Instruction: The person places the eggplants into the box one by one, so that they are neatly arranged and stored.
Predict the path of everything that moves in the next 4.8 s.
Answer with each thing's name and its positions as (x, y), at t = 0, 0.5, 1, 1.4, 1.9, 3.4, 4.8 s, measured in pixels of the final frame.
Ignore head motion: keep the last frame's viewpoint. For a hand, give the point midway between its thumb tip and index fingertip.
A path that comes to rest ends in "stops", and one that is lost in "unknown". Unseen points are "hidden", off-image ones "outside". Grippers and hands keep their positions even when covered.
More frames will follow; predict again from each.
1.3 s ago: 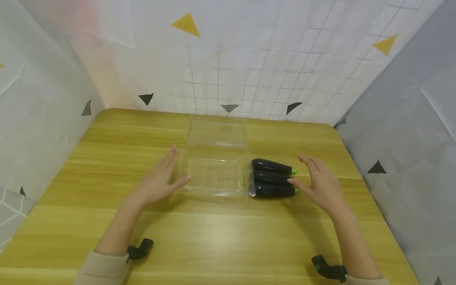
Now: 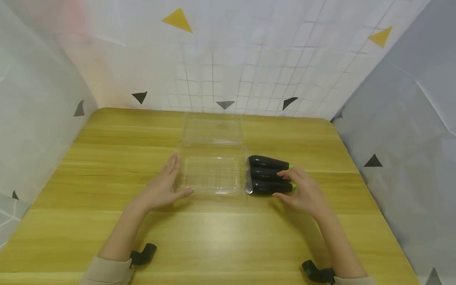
dark purple eggplant with green stem: (271, 187) (271, 187) (271, 187) (272, 186) (272, 187) (279, 176) (263, 166)
right hand: (282, 187) (280, 194) (279, 191) (279, 189) (282, 190) (291, 180) (276, 170)

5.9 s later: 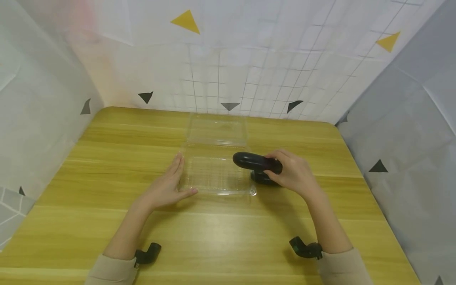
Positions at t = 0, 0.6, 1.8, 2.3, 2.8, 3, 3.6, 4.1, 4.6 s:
dark purple eggplant with green stem: (258, 162) (253, 159) (243, 157) (238, 156) (231, 153) (228, 153) (221, 153) (216, 154) (216, 159)
right hand: (270, 166) (265, 162) (255, 160) (251, 158) (243, 155) (240, 156) (233, 155) (228, 156) (225, 159)

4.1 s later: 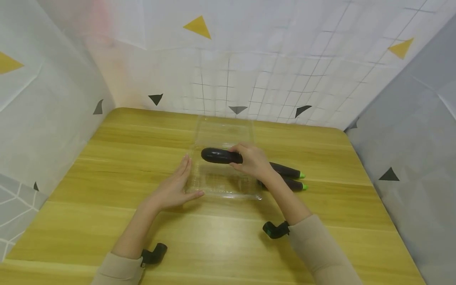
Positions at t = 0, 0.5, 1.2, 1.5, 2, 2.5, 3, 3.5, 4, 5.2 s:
right hand: (235, 159) (232, 162) (231, 163) (231, 164) (234, 162) (243, 161) (254, 162) (268, 164) (276, 165) (287, 174)

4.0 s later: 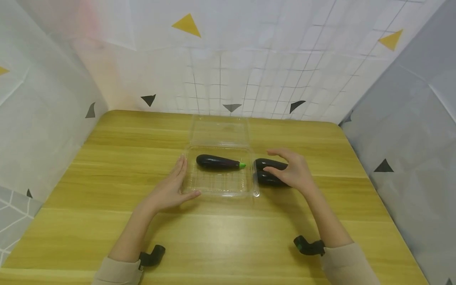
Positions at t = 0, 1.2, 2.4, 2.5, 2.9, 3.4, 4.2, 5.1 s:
right hand: (271, 162) (282, 170) (285, 178) (285, 178) (286, 179) (286, 181) (286, 181) (293, 177)

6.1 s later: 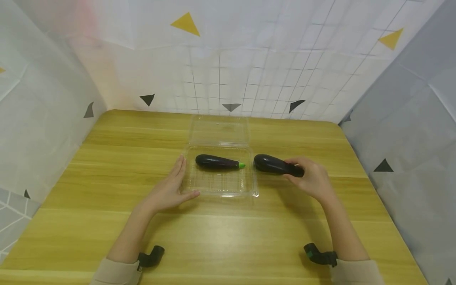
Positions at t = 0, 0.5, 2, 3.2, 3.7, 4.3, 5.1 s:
dark purple eggplant with green stem: (279, 165) (275, 166) (256, 164) (232, 164) (224, 166) (216, 169) (216, 175)
right hand: (290, 170) (287, 171) (267, 167) (243, 167) (234, 169) (229, 172) (226, 177)

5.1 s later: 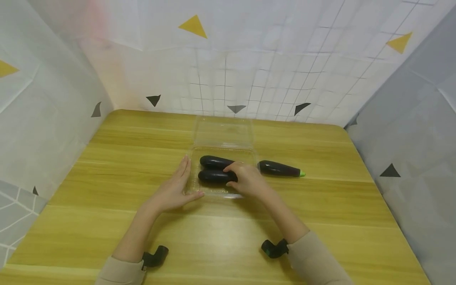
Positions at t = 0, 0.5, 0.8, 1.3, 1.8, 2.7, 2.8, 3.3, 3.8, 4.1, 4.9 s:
right hand: (230, 178) (232, 174) (233, 174) (236, 171) (247, 171) (264, 169) (266, 169) (272, 170) (274, 170) (278, 169) (281, 169)

